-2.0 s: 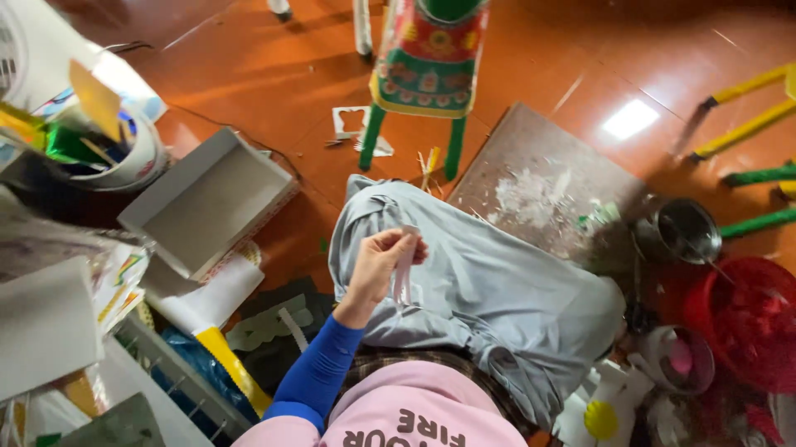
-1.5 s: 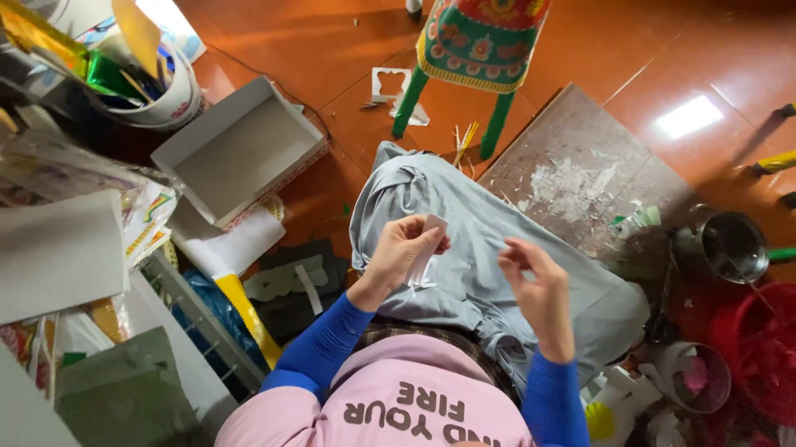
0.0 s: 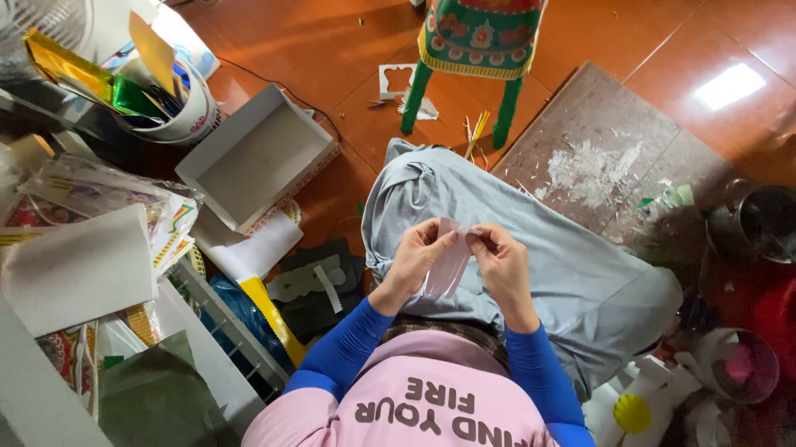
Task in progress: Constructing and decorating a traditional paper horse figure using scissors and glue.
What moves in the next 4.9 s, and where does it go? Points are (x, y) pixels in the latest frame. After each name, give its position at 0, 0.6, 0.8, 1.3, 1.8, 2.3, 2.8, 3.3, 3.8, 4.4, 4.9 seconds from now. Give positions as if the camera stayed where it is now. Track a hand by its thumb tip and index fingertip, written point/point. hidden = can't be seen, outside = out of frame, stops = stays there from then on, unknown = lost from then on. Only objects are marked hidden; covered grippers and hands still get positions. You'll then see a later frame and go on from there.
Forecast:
bunch of white paper strips: (446, 261) (450, 258) (443, 254) (448, 259) (451, 261) (346, 235) (266, 138) (282, 177) (180, 146) (263, 186) (281, 179)
thin white paper strip: hidden hidden hidden hidden hidden (492, 248) (551, 257) (537, 263) (543, 259) (535, 277) (515, 251)
left hand: (455, 235)/(459, 234) (456, 232)/(460, 230) (452, 228)/(456, 225) (454, 229)/(457, 227) (456, 231)/(459, 229) (321, 166)/(325, 162) (265, 133)/(261, 133) (281, 127)/(285, 129) (225, 93)/(221, 100) (312, 151)/(299, 129) (454, 214)/(460, 196)
right hand: (470, 236)/(470, 234) (472, 235)/(476, 226) (477, 234)/(478, 230) (472, 238)/(473, 235) (477, 236)/(475, 234) (542, 237)/(541, 233) (578, 222)/(580, 210) (558, 222)/(558, 207) (555, 219)/(553, 207) (547, 223)/(546, 221) (512, 226)/(509, 223)

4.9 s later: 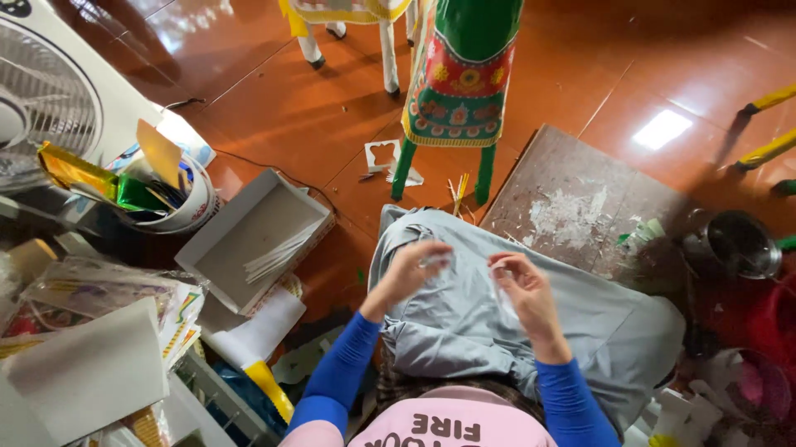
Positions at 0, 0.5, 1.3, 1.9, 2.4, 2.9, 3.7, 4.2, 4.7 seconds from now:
thin white paper strip: (504, 293) (484, 303) (472, 301) (433, 274) (458, 275) (452, 267) (450, 263) (454, 264) (463, 270)
thin white paper strip: hidden hidden hidden hidden hidden hidden (481, 241) (607, 253) (756, 280)
left hand: (443, 265)/(446, 248) (477, 280)/(479, 261) (456, 266)/(456, 260) (393, 228)/(394, 226) (441, 252)/(441, 250) (443, 251)/(442, 251) (427, 234)/(428, 233) (426, 236)/(428, 235) (412, 234)/(415, 235)
right hand: (497, 270)/(494, 268) (482, 276)/(480, 270) (463, 290)/(451, 292) (476, 317)/(473, 320) (462, 263)/(462, 249) (454, 253)/(455, 248) (486, 226)/(482, 219) (625, 209)/(625, 205) (756, 277)/(754, 276)

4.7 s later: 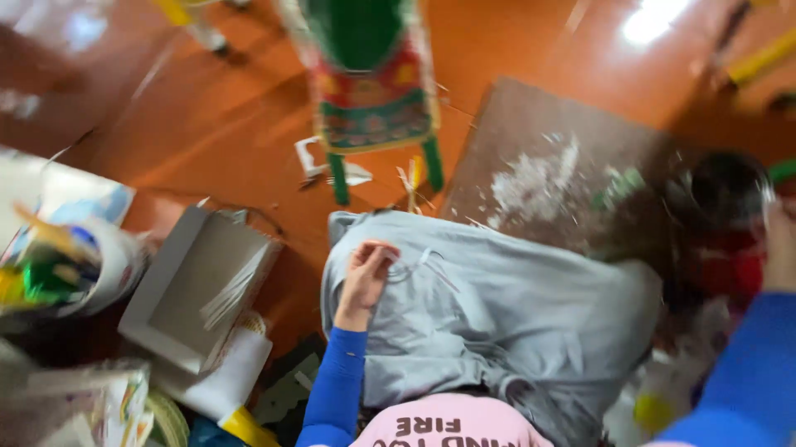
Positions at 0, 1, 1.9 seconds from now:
thin white paper strip: (445, 276) (393, 275) (425, 256)
thin white paper strip: (771, 205) (690, 260) hidden
left hand: (381, 250)/(385, 250) (345, 246)/(341, 247) (406, 253)/(407, 230)
right hand: (771, 203)/(768, 201) (675, 189)/(673, 193) (556, 193)/(544, 184)

